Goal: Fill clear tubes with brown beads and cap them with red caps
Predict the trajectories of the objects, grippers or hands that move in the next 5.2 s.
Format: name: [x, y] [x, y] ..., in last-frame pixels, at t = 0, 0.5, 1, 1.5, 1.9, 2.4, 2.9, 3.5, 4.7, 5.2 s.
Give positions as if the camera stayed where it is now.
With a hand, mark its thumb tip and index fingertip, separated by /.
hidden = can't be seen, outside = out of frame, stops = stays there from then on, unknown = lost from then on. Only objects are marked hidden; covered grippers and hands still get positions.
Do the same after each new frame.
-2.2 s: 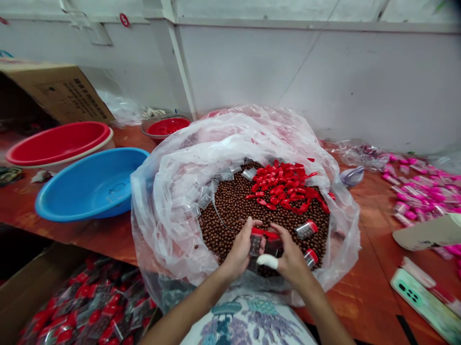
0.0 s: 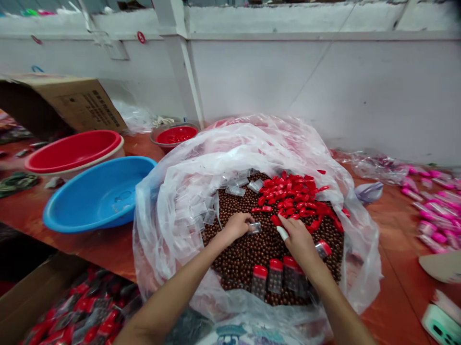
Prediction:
clear bead tube: [254, 228] [268, 228] [272, 230] [274, 240] [274, 247] [273, 255] [260, 254] [260, 259] [269, 266] [266, 260]
red cap: [276, 220] [296, 232] [292, 233] [280, 235] [280, 241] [277, 243] [262, 241] [264, 248] [273, 254] [270, 249]
left hand: [253, 229]/[256, 224] [267, 231]/[270, 226] [272, 233]/[273, 226] [275, 244]/[275, 235] [274, 252]/[274, 242] [265, 237]/[277, 247] [255, 233]/[269, 251] [258, 239]/[266, 260] [266, 242]/[279, 258] [260, 236]/[273, 262]
right hand: [283, 228]/[277, 216] [300, 241]/[298, 227] [296, 242]/[293, 227] [291, 250]/[281, 231] [294, 255]/[279, 238] [272, 264]/[277, 238] [285, 251]/[281, 230] [276, 243]/[272, 235] [289, 255]/[285, 238] [268, 270]/[271, 240]

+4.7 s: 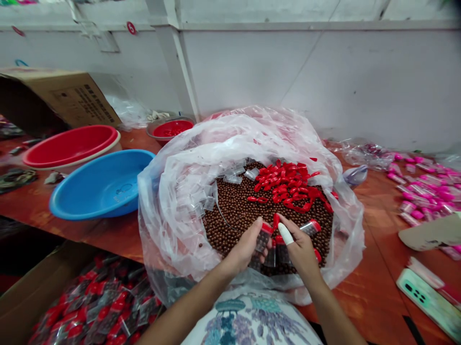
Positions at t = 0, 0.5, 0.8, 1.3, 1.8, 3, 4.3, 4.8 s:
clear bead tube: [263, 239] [260, 233] [259, 237] [283, 239] hidden hidden hidden hidden
clear bead tube: hidden hidden hidden hidden [218, 202] [268, 219] [267, 234] [261, 242]
red cap: [267, 228] [263, 223] [262, 228] [287, 228] hidden hidden hidden hidden
red cap: hidden hidden hidden hidden hidden [294, 221] [270, 225] [262, 232]
left hand: [260, 218]/[272, 232] [255, 212]/[267, 235] [258, 218]/[264, 228] [229, 206]/[227, 202] [220, 206]/[223, 195] [267, 217]/[264, 213] [265, 232]/[263, 229] [258, 226]/[272, 233]
right hand: [280, 228]/[277, 215] [262, 241]/[264, 216] [258, 247]/[262, 220] [282, 245]/[287, 223] [273, 213]/[262, 201] [291, 225]/[294, 216] [264, 241]/[268, 220] [264, 251]/[269, 224]

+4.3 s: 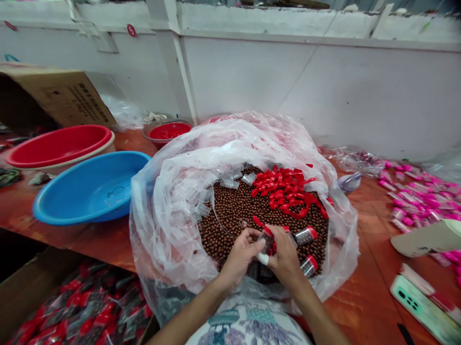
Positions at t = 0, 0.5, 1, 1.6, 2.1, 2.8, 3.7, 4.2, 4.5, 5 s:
clear bead tube: [265, 241] [258, 250] [255, 250] [260, 256] stops
clear bead tube: hidden hidden hidden hidden [224, 209] [260, 220] [270, 219] [270, 217] [272, 219] [267, 223]
red cap: [267, 232] [260, 239] [256, 240] [261, 243] [260, 248] stops
red cap: hidden hidden hidden hidden hidden hidden [294, 209] [295, 209] [287, 213] [284, 212]
left hand: [263, 240]/[261, 236] [256, 232]/[270, 240] [252, 227]/[264, 237] [223, 218]/[224, 210] [221, 211]/[224, 203] [259, 219]/[260, 217] [270, 219]/[271, 217] [265, 221]/[268, 214] [267, 225]/[270, 215] [262, 224]/[265, 220]
right hand: [261, 248]/[266, 227] [261, 258]/[267, 230] [257, 257]/[258, 235] [261, 267]/[264, 239] [275, 238]/[268, 226] [291, 217]/[285, 208] [296, 217]/[294, 208] [296, 219]/[296, 210] [295, 223]/[294, 213] [291, 223]/[288, 210]

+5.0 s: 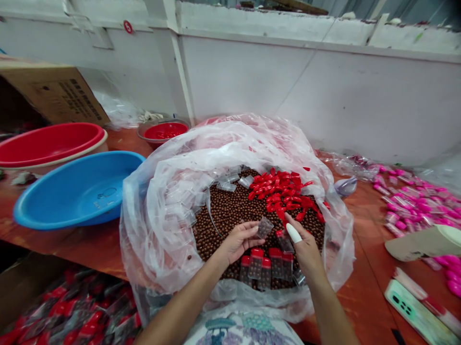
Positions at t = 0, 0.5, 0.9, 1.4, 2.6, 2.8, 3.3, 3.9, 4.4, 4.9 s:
clear bead tube: [264, 228] [265, 232] [263, 232] [263, 235] [263, 236] [260, 234] [264, 237] [268, 237] [246, 241] [249, 246]
red cap: [282, 217] [271, 221] [272, 224] [262, 218] [269, 224] [275, 223] [269, 228] [272, 228] [252, 231] [253, 237]
left hand: [258, 229]/[262, 225] [258, 232]/[262, 227] [255, 232]/[260, 227] [257, 235]/[262, 230] [257, 235]/[262, 230] [254, 233]/[260, 229] [257, 236]/[263, 231] [262, 240]/[265, 234] [245, 222]/[259, 228] [247, 225]/[263, 234]
right hand: [288, 228]/[285, 215] [280, 231]/[277, 219] [285, 232]/[280, 222] [273, 236]/[270, 223] [273, 232]/[272, 227] [276, 230]/[274, 218] [276, 235]/[270, 224] [263, 250]/[271, 224] [276, 235]/[269, 225] [274, 225]/[271, 223]

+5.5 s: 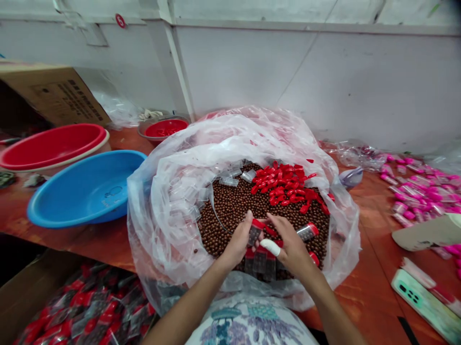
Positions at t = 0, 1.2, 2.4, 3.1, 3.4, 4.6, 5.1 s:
clear bead tube: [254, 233] [251, 245] hidden hidden hidden hidden hidden
bunch of red-capped bead tubes: [268, 265] [268, 265] [292, 267] [293, 257] [292, 246] hidden hidden
red cap: [259, 224] [253, 233] hidden hidden hidden hidden hidden
left hand: [251, 214]/[267, 227] [251, 226]/[261, 226] [273, 285]/[275, 254] [292, 276]/[288, 241] [291, 260]/[288, 230] [97, 284]/[92, 281] [216, 201]/[224, 195]
right hand: [268, 239]/[267, 219] [281, 250]/[273, 226] [311, 268]/[314, 253] [298, 267]/[302, 248] [297, 249]/[297, 234] [165, 305]/[148, 300] unknown

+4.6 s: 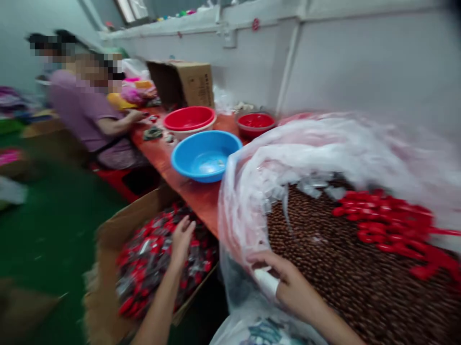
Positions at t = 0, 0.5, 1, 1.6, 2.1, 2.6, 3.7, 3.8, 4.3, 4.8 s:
clear bead tube: hidden hidden hidden [312, 222] [328, 255] [363, 260] [363, 263] [366, 262] [368, 264] [376, 267]
red cap: hidden hidden hidden hidden hidden hidden [432, 251] [428, 260] [422, 287] [416, 279]
left hand: [195, 220]/[190, 216] [309, 202]/[317, 199] [321, 193]/[328, 187] [321, 226]/[310, 217] [330, 259]/[333, 252] [368, 272]/[370, 266] [366, 270]/[367, 262] [367, 270]/[368, 262] [372, 271]/[369, 260] [382, 274]/[377, 261]

